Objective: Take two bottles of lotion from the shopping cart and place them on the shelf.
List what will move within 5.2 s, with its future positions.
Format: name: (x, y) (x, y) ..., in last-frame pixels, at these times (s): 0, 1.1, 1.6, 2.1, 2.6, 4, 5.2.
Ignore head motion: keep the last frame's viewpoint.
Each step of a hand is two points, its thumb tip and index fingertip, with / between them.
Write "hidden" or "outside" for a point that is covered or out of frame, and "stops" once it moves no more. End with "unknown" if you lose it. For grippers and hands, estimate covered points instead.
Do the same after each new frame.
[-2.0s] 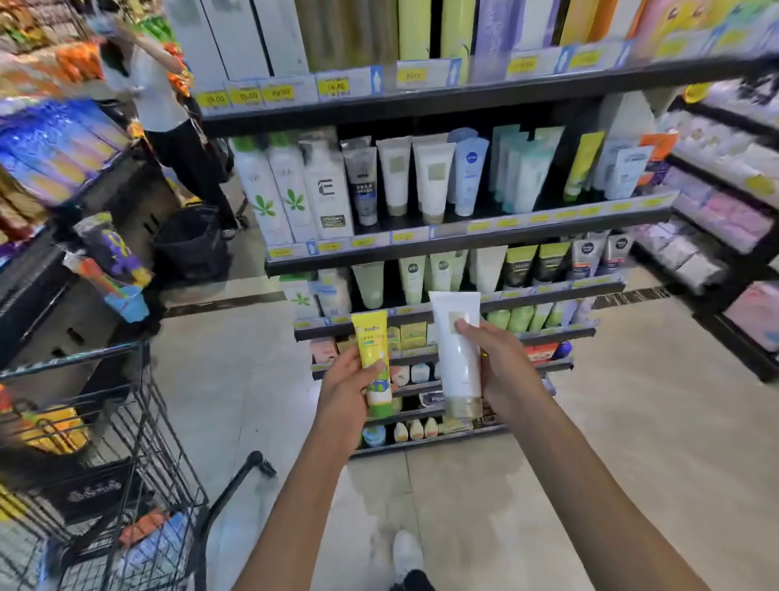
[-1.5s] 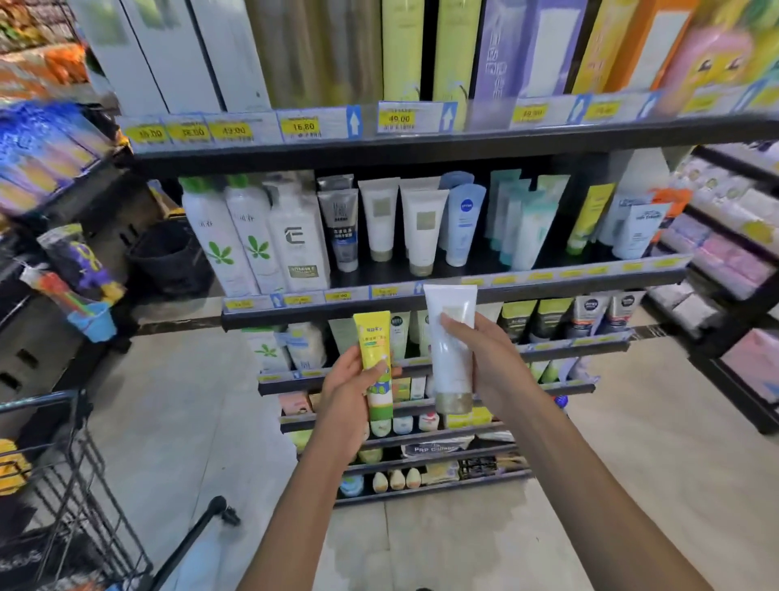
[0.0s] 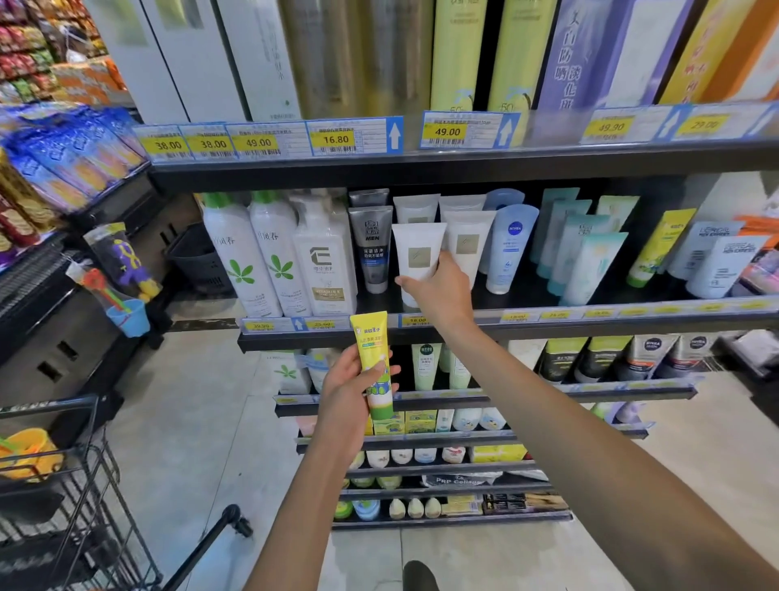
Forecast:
yellow tube with green cap: (375, 363) (454, 369) (652, 409) (748, 300) (695, 251) (709, 260) hidden
left hand: (384, 369)/(379, 343) (470, 386)/(456, 350) (677, 427)/(640, 386) (758, 318)/(742, 293) (702, 271)/(688, 248) (692, 322)/(658, 289) outside
right hand: (399, 277)/(421, 262) (513, 336)/(510, 321) (746, 400)/(733, 377) outside (753, 299)/(756, 307) (774, 339)/(764, 308) outside

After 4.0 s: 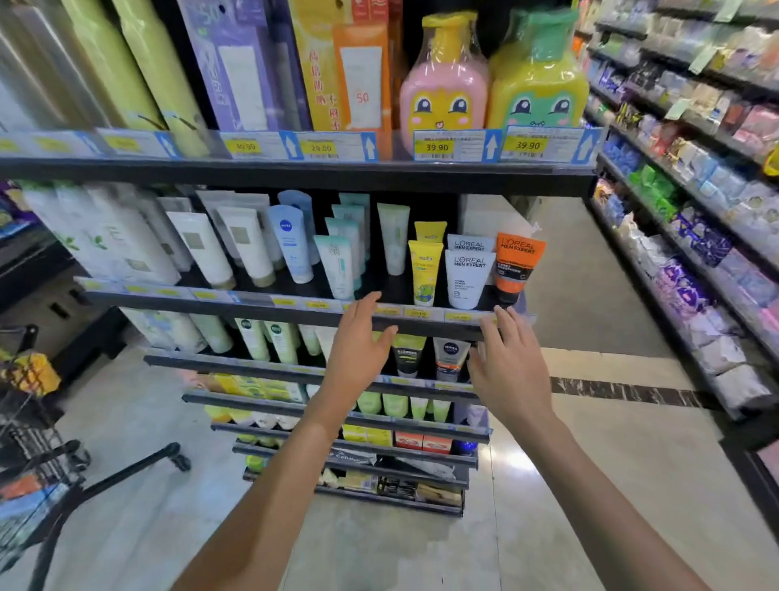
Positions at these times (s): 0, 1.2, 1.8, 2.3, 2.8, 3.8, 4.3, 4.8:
light blue Nivea tube: hidden (27, 507) (27, 507) (27, 507) (27, 507) outside outside outside
orange L'Oreal Men Expert tube: hidden (14, 490) (14, 490) (14, 490) (10, 491) (35, 494) outside outside
left hand: (393, 324)/(378, 292) outside outside outside outside outside outside outside
right hand: (476, 351)/(485, 322) outside outside outside outside outside outside outside

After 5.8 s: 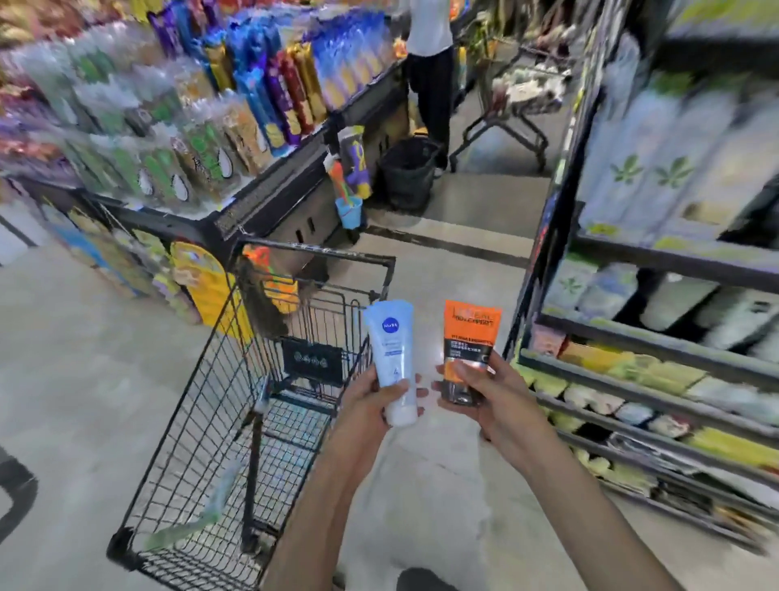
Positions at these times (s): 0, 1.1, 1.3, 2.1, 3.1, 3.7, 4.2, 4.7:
light blue Nivea tube: (393, 359) outside outside outside outside outside stops
orange L'Oreal Men Expert tube: (466, 351) outside outside outside outside outside outside outside
left hand: (412, 388)/(407, 366) outside outside outside outside outside outside outside
right hand: (454, 368)/(452, 352) outside outside outside outside outside outside outside

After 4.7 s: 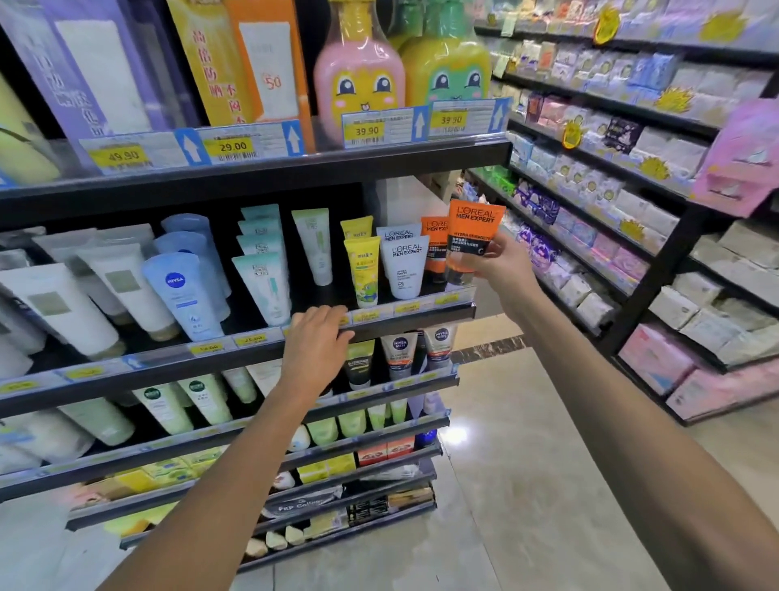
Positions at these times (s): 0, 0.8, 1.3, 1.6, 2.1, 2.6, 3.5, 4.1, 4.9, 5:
orange L'Oreal Men Expert tube: (470, 240) (452, 257) stops
left hand: (350, 332)/(341, 311) (350, 332)/(340, 311) (348, 335)/(338, 308) (334, 376)/(321, 338) outside outside outside outside outside outside
right hand: (452, 262)/(462, 240) (444, 283)/(449, 261) (454, 290)/(474, 266) (437, 355)/(445, 325) outside outside outside outside outside outside

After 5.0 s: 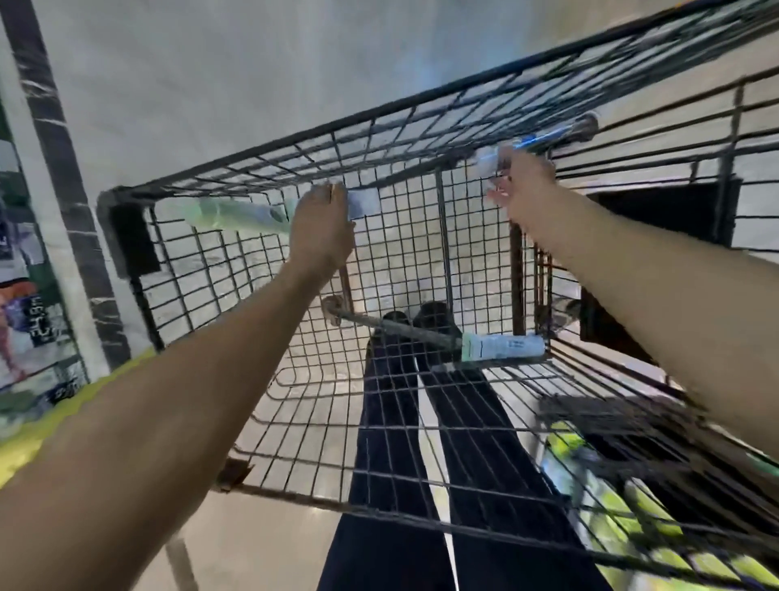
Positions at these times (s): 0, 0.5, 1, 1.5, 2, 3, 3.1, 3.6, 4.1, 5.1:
silver and blue men's tube: (526, 144) (525, 168) (581, 234) outside outside outside outside outside outside outside
pale green and white tube: (349, 203) (357, 206) (382, 286) outside outside outside outside outside outside outside
left hand: (341, 224)/(338, 200) (371, 235)/(344, 210) (426, 307)/(380, 263) unknown
right hand: (497, 158)/(498, 161) (498, 193)/(498, 184) (563, 292)/(548, 251) unknown

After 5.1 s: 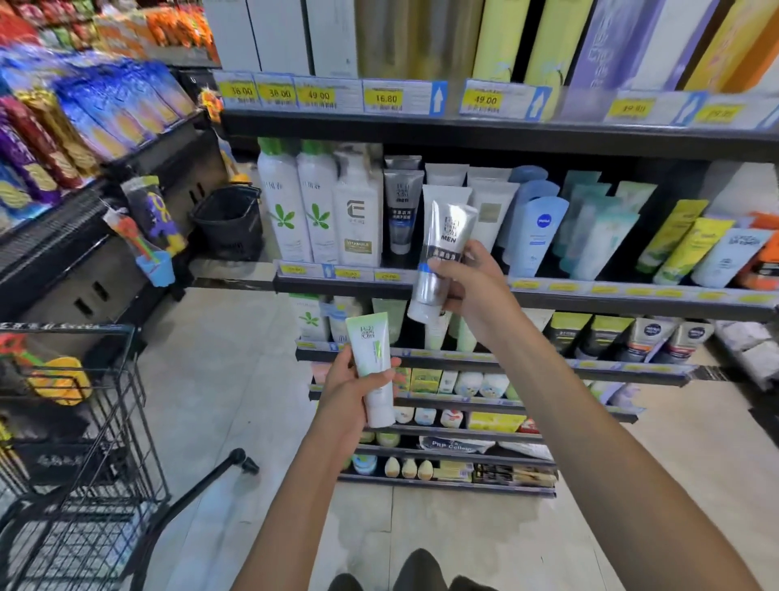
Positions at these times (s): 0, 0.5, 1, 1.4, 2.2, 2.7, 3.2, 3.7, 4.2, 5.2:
silver and blue men's tube: (441, 260) (409, 226) (403, 223) (403, 218) (402, 228) stops
pale green and white tube: (374, 368) (365, 347) (361, 347) (362, 352) (357, 358) (360, 362) (377, 355) (444, 362) (606, 375) (675, 234)
left hand: (392, 376)/(380, 343) (382, 355)/(369, 323) (380, 354)/(365, 323) (380, 358)/(366, 326) (375, 365)/(361, 334) (378, 368)/(364, 336) (395, 363)/(381, 332) (464, 377)/(450, 341) (635, 391)/(603, 350) (692, 252)/(675, 220)
right hand: (427, 267)/(437, 249) (406, 220)/(408, 211) (398, 219)/(402, 186) (398, 213)/(400, 182) (404, 213)/(408, 194) (409, 209)/(407, 191) (448, 230)/(451, 215) (548, 329)/(545, 314) (727, 366)/(716, 349) (732, 309)/(733, 290)

